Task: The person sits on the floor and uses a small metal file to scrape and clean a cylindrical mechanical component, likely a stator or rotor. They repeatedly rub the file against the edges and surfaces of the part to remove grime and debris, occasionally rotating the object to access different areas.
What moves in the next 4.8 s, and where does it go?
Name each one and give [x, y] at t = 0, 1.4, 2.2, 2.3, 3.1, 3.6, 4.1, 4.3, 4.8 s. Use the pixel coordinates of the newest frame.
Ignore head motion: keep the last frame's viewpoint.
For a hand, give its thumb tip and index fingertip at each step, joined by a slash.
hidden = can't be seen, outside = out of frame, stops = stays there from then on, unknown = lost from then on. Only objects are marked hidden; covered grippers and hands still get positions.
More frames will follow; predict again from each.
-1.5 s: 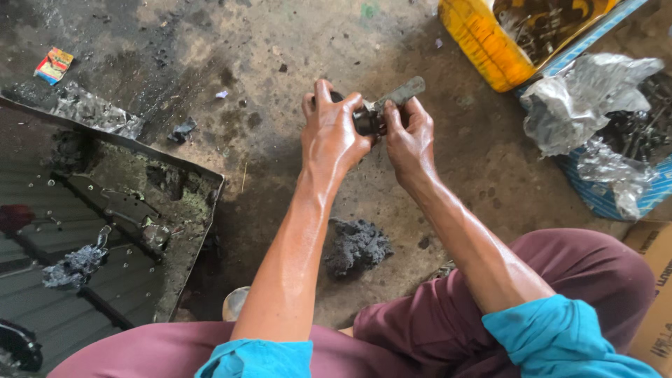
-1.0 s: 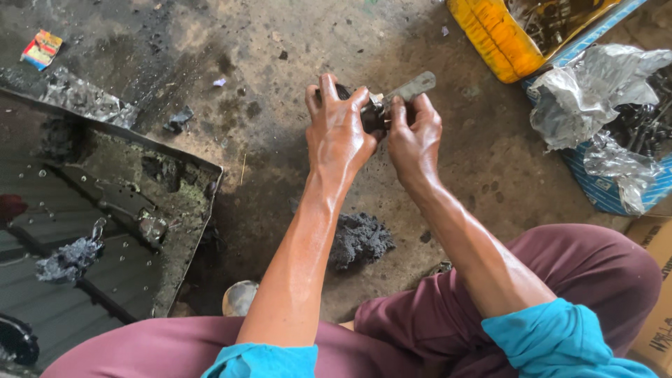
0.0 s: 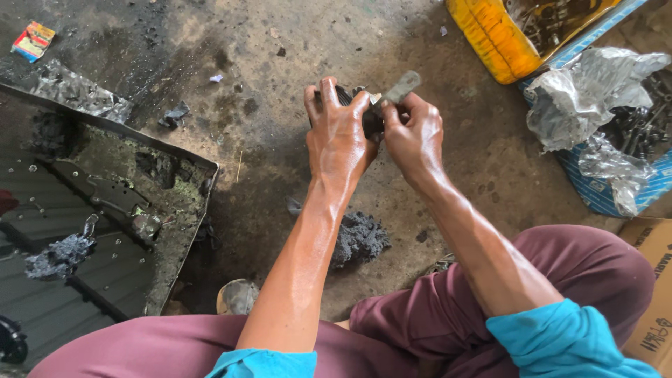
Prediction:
dark cylindrical mechanical component: [368, 116] [361, 106] [361, 100] [360, 99] [364, 109] [366, 117] stops
small flat metal file: [399, 90] [392, 75] [409, 65] [402, 70] [388, 84] [384, 83] [395, 102] [402, 98] [394, 114]
left hand: [369, 139]/[369, 100] [372, 133]/[363, 94] [369, 121]/[359, 87] [369, 122]/[360, 86] [365, 134]/[367, 83] [369, 148]/[364, 80] [362, 140]/[365, 98] [367, 138]/[368, 106] [362, 139]/[370, 106]
right hand: [388, 105]/[388, 108] [387, 89]/[380, 97] [400, 80]/[398, 70] [390, 84]/[391, 80] [383, 96]/[382, 96] [377, 96]/[375, 94] [390, 115]/[396, 117] [395, 111]/[398, 110] [385, 125]/[387, 122]

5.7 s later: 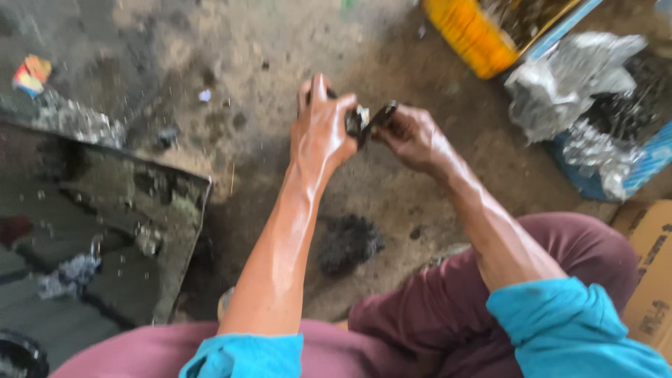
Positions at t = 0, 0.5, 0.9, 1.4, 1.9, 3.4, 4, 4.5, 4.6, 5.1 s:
dark cylindrical mechanical component: [352, 122] [359, 128] [356, 130] [350, 113] [352, 112] [358, 115] [352, 112] [356, 109] [354, 108] [350, 108]
small flat metal file: [378, 120] [416, 106] [387, 109] [373, 92] [376, 85] [379, 81] [379, 80] [380, 75] [377, 75] [373, 94]
left hand: [356, 131]/[357, 111] [362, 151]/[358, 94] [338, 142]/[354, 123] [341, 126]/[351, 98] [343, 131]/[349, 106] [326, 136]/[354, 103] [330, 128]/[338, 103] [346, 131]/[343, 106] [344, 132]/[340, 103] [334, 128]/[337, 105]
right hand: [376, 132]/[380, 127] [405, 123]/[406, 119] [383, 115]/[389, 113] [372, 104]/[376, 94] [371, 96]/[375, 88] [372, 94]/[378, 85] [372, 93]/[375, 91] [371, 84]/[370, 81] [370, 85]/[371, 85] [366, 107]/[367, 104]

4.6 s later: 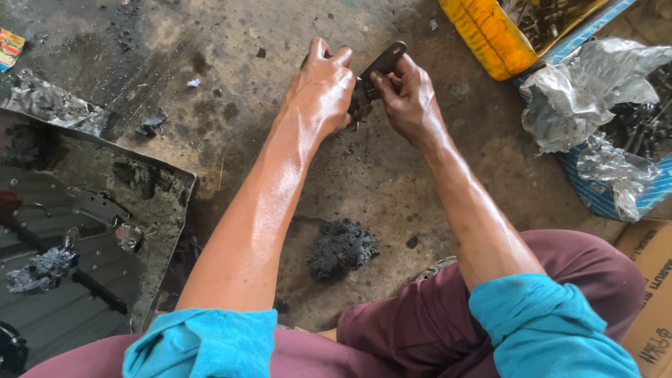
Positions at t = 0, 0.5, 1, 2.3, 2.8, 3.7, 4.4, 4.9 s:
dark cylindrical mechanical component: [355, 99] [351, 98] [358, 103] [357, 101] [348, 122] [349, 121] stops
small flat metal file: [382, 64] [376, 85] [385, 77] [381, 97] [385, 94] [379, 89] [377, 105] [384, 95]
left hand: [342, 123]/[341, 92] [333, 118]/[338, 94] [349, 125]/[345, 95] [341, 121]/[339, 101] [355, 150]/[340, 109] [349, 145]/[343, 112] [341, 143]/[343, 115] [344, 136]/[350, 102]
right hand: [374, 75]/[375, 75] [368, 98]/[369, 94] [377, 87]/[376, 85] [373, 106]/[374, 103] [377, 107]/[372, 104] [367, 103]/[364, 102] [373, 121]/[375, 121] [376, 108]/[374, 105]

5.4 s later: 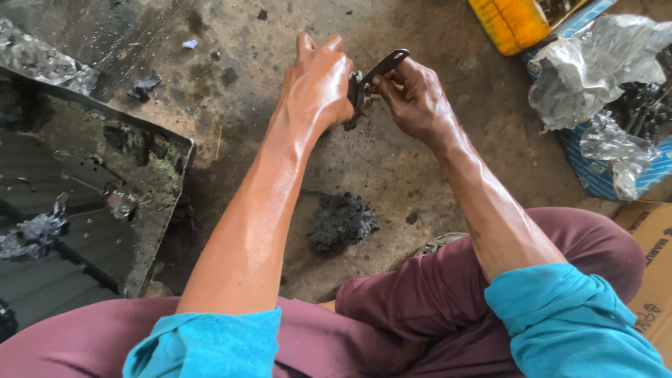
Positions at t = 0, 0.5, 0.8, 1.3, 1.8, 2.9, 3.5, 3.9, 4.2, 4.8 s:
dark cylindrical mechanical component: [354, 92] [353, 92] [346, 94] [354, 92] [354, 91] [352, 92] [354, 95] [355, 94] [348, 95] [345, 103]
small flat metal file: [384, 66] [377, 71] [392, 81] [406, 86] [381, 109] [369, 100] [367, 94] [369, 96] [370, 98] hidden
left hand: [343, 104]/[342, 60] [338, 104]/[339, 82] [349, 119]/[334, 83] [358, 130]/[356, 66] [356, 121]/[354, 69] [348, 109]/[351, 78] [345, 101]/[348, 82] [345, 106]/[346, 86] [343, 126]/[333, 87] [350, 91]/[343, 74]
right hand: [377, 78]/[378, 76] [373, 84]/[375, 82] [379, 98]/[378, 89] [426, 99]/[412, 64] [379, 110]/[378, 104] [364, 101]/[380, 87] [363, 94]/[369, 88] [376, 86]/[370, 86] [377, 89]/[373, 99] [367, 102]/[370, 89]

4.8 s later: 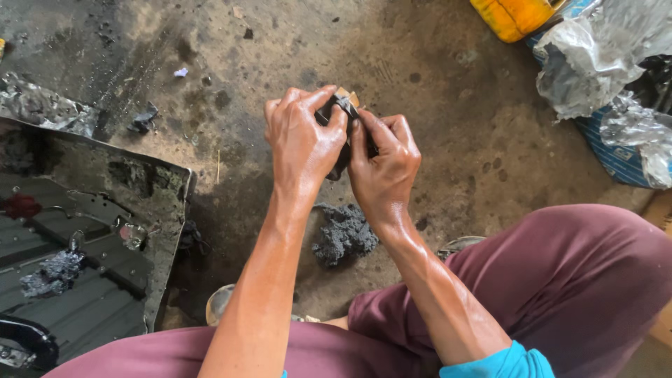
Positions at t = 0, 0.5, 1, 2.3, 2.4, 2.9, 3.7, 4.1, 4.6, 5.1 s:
small flat metal file: hidden hidden [359, 113] [368, 110] [361, 106] hidden hidden [383, 122] [365, 118] [362, 99]
left hand: [340, 109]/[332, 90] [344, 109]/[332, 94] [338, 109]/[327, 96] [342, 110]/[328, 100] [342, 108]/[328, 101] [351, 125]/[339, 119] [351, 131]/[345, 118] [347, 137]/[332, 110] [341, 132]/[321, 101] [335, 119]/[327, 115]
right hand: [357, 123]/[360, 109] [349, 114]/[348, 101] [364, 111]/[364, 105] [364, 109]/[365, 97] [359, 110]/[365, 98] [360, 127]/[352, 113] [357, 135]/[348, 119] [378, 123]/[375, 105] [350, 124]/[360, 104] [348, 101]/[350, 96]

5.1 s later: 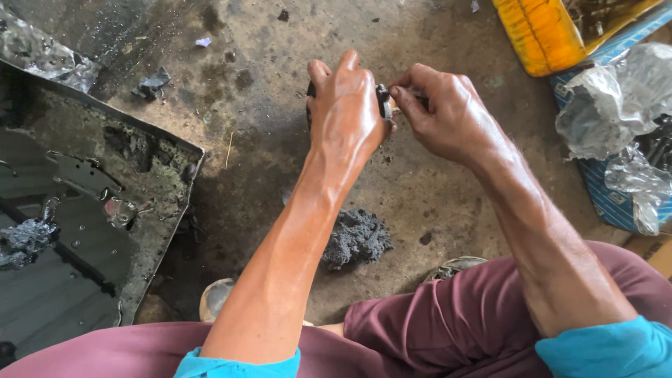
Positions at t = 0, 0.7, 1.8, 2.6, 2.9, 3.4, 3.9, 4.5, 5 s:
small flat metal file: [412, 94] [412, 103] hidden [423, 111] [425, 128] [418, 102] [400, 95] [421, 83] [412, 92]
left hand: [375, 110]/[367, 104] [381, 123]/[371, 99] [377, 127]/[374, 98] [371, 132]/[367, 95] [386, 144]/[370, 93] [384, 138]/[373, 97] [373, 120]/[367, 91] [380, 116]/[375, 79] [367, 113]/[374, 79]
right hand: [399, 93]/[399, 89] [397, 102]/[398, 94] [385, 103]/[384, 95] [420, 110]/[410, 105] [407, 121]/[401, 106] [429, 100]/[418, 102] [402, 100]/[402, 102] [408, 84]/[409, 80] [399, 95]/[403, 90]

